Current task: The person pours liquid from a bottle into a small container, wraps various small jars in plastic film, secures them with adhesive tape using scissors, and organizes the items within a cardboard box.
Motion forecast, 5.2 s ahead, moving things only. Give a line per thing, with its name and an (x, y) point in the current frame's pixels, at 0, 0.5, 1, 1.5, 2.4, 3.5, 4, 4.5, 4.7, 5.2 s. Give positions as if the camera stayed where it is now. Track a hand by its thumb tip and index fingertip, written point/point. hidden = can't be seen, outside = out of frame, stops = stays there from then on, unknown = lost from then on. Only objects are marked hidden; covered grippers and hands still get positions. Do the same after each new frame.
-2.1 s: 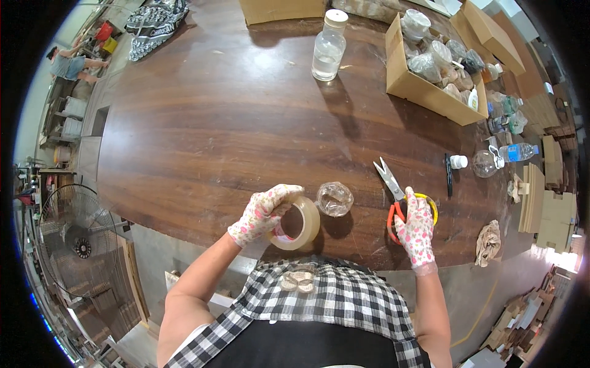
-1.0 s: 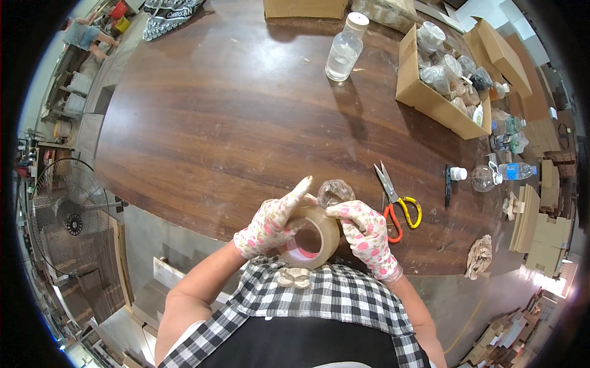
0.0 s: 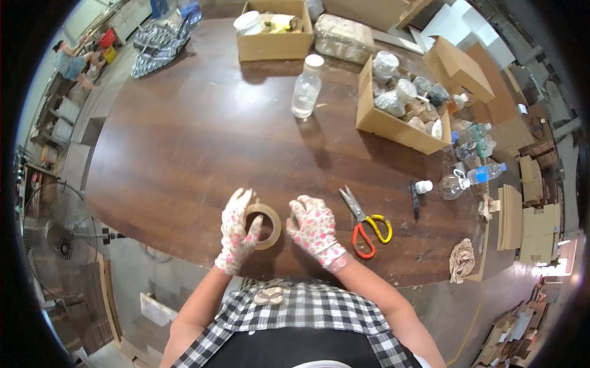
taped jar of brown paste: (297, 219) (299, 221) (314, 235) (313, 236) (306, 233) (341, 210) (423, 112) (432, 113) (436, 116) (398, 119)
crumpled piece of plastic film: (390, 103) (390, 103) (390, 103) (383, 97) (420, 200) (436, 225) stops
white string: hidden hidden hidden hidden (401, 116) (401, 116) (401, 116) (405, 119) (399, 118) (331, 95)
left hand: (260, 218)/(251, 193) (301, 233)/(295, 202) (321, 255)/(310, 209) (321, 254)/(313, 212) (310, 251)/(299, 206) (343, 233)/(317, 179) (349, 188)/(342, 154) (398, 131)/(395, 129) (401, 114)/(399, 116) (322, 95)/(328, 87)
right hand: (291, 222)/(295, 203) (299, 237)/(299, 220) (400, 120)/(405, 114) (386, 87)/(394, 85) (413, 209)/(439, 181) (339, 229)/(351, 186) (417, 120)/(429, 103) (432, 122)/(447, 108) (436, 124)/(449, 110) (395, 126)/(400, 107)

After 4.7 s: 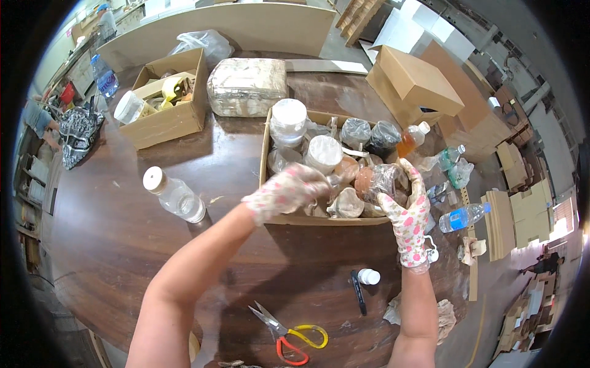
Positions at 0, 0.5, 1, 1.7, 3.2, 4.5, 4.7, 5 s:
taped jar of brown paste: (379, 183) (321, 197) (318, 200) (319, 201) (320, 195) stops
white string: (321, 198) (187, 221) (200, 242) (223, 258) (252, 302) (333, 163) (307, 184) (296, 168)
left hand: (324, 190)/(323, 189) (178, 219)/(182, 205) (195, 254)/(198, 246) (217, 274)/(223, 264) (236, 303)/(246, 298) (233, 301)/(241, 289) (242, 302)/(251, 292) (246, 305)/(254, 293)
right hand: (380, 195)/(402, 162) (319, 206)/(327, 173) (324, 204)/(318, 184) (325, 190)/(314, 184) (249, 335)/(247, 286) (336, 177)/(337, 168) (309, 202)/(308, 196) (301, 200)/(309, 201)

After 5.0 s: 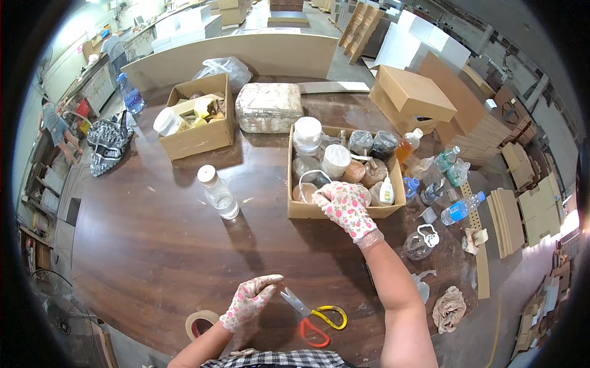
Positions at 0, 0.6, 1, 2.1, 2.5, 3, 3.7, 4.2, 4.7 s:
film-wrapped bright white jar: (307, 133) (307, 133) (307, 133) (305, 134) (311, 129) (290, 168) (250, 242) (275, 263) (319, 161)
left hand: (272, 289)/(280, 279) (261, 281)/(266, 272) (260, 278)/(264, 270) (270, 285)/(273, 276) (268, 284)/(273, 275) (269, 254)/(265, 229) (247, 266)/(244, 227) (254, 275)/(274, 252) (250, 252)/(256, 244)
right hand: (319, 195)/(325, 197) (310, 273)/(307, 267) (300, 274)/(299, 269) (298, 134)/(307, 109) (312, 119)/(321, 103) (290, 146)/(291, 143) (244, 246)/(244, 195) (276, 280)/(273, 227) (315, 171)/(332, 135)

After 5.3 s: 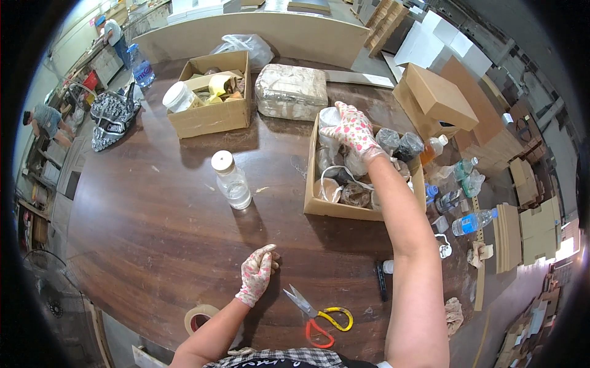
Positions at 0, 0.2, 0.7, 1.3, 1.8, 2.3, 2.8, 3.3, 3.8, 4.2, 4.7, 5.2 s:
right hand: (324, 131)/(340, 103) (323, 132)/(337, 102) (315, 216)/(314, 200) (313, 249)/(311, 242) (311, 246)/(309, 241) stops

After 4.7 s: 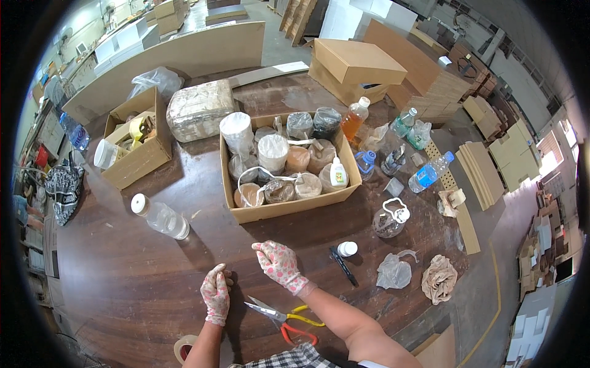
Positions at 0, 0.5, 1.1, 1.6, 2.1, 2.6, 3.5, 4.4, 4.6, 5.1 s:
film-wrapped off-white jar: (273, 153) (273, 153) (273, 153) (273, 153) (273, 153) (287, 142) (248, 192) stops
film-wrapped blue jar: hidden hidden hidden hidden hidden (269, 159) (269, 159) (282, 156) (288, 151) (291, 137)
left hand: (220, 273)/(223, 267) (221, 275)/(224, 267) (215, 228)/(222, 219) (226, 218)/(229, 206) (230, 216)/(233, 206) stops
right hand: (258, 252)/(255, 247) (258, 252)/(255, 248) (262, 253)/(258, 248) (265, 255)/(261, 249) (297, 177)/(302, 155) (287, 147)/(299, 119) (260, 209)/(245, 176) (279, 174)/(281, 140) (285, 158)/(292, 129) (297, 139)/(293, 118)

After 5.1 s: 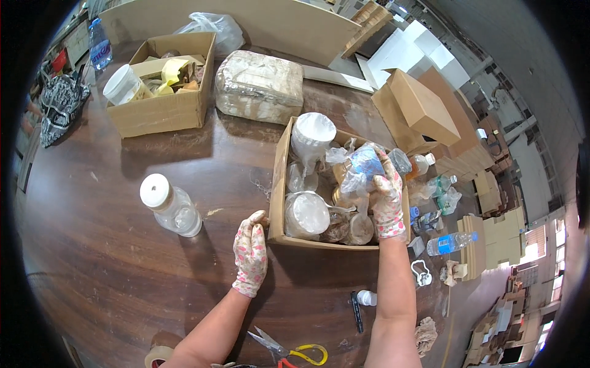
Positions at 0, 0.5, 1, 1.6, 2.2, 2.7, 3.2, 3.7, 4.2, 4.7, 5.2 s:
film-wrapped off-white jar: (307, 215) (307, 215) (307, 215) (302, 216) (370, 169) (363, 177) (356, 181) (359, 181) (369, 179) (376, 176) (372, 190)
film-wrapped blue jar: (362, 167) (357, 171) (331, 189) stops
right hand: (377, 177)/(370, 148) (360, 177)/(369, 147) (330, 203)/(337, 169) (295, 240)/(298, 193) (375, 171)/(385, 148) (361, 172)/(373, 154) (394, 166)/(385, 158) (361, 178)/(372, 159) (388, 172)/(379, 158) (400, 177)/(388, 152) (395, 207)/(391, 161)

